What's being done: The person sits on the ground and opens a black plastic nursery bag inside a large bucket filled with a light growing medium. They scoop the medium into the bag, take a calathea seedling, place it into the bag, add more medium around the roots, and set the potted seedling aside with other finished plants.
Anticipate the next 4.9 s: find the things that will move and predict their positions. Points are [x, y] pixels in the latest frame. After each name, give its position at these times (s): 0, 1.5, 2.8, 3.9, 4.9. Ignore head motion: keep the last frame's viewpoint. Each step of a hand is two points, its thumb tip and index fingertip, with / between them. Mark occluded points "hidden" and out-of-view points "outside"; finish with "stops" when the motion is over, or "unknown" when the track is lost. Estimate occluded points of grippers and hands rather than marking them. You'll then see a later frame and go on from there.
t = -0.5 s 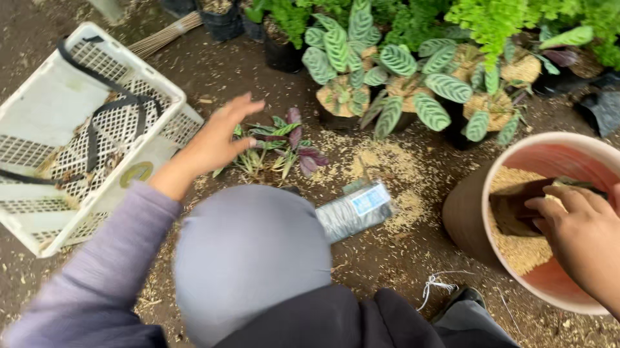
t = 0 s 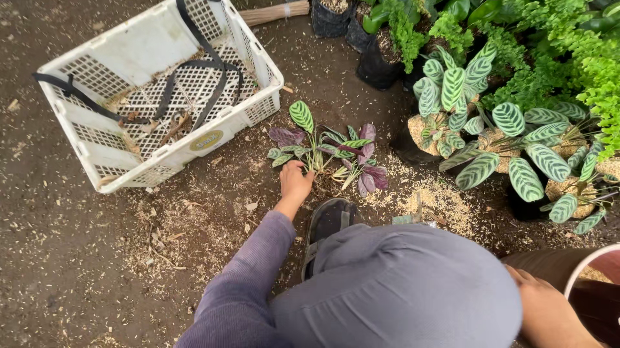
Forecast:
large calathea seedling with striped leaves: [302, 145] [307, 132] hidden [397, 86] [464, 131]
small purple-leaved calathea seedling: [358, 166] [358, 166] hidden [367, 160] [482, 214]
left hand: [315, 170]/[301, 162] [319, 156]/[301, 144] [415, 154]/[414, 139] [391, 115]/[393, 87] [440, 158]/[449, 154]
right hand: [497, 292]/[483, 266] [510, 316]/[494, 291] outside [338, 173]/[355, 175] [510, 229]/[507, 218]

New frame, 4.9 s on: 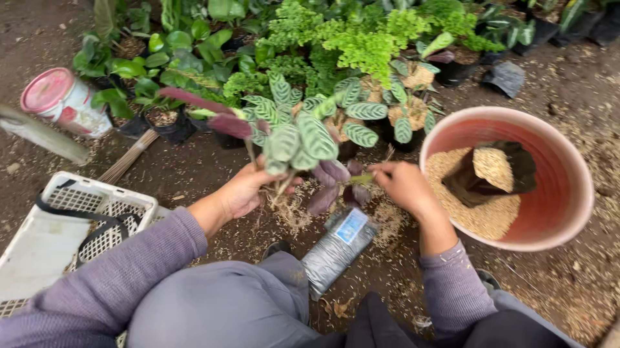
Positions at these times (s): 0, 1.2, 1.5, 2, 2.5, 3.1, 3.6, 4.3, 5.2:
large calathea seedling with striped leaves: [279, 143] [328, 171] [338, 185] [369, 166] [379, 190] [527, 90] [441, 104] [444, 136] [438, 136]
small purple-leaved calathea seedling: [341, 182] [393, 281] stops
left hand: [280, 171]/[290, 162] [350, 193]/[350, 166] [330, 204]/[348, 191] [369, 184]/[383, 166] [364, 183]/[374, 173] [508, 153]/[505, 107] [483, 135]/[487, 128] [482, 157]/[478, 148] [477, 159]/[477, 151]
right hand: [375, 174]/[371, 168] [364, 176]/[357, 150] [367, 180]/[367, 165] [381, 172]/[371, 169] [394, 188]/[388, 169] [508, 137]/[511, 108] [473, 240]/[453, 229] [453, 254]/[432, 235] [452, 249]/[441, 230]

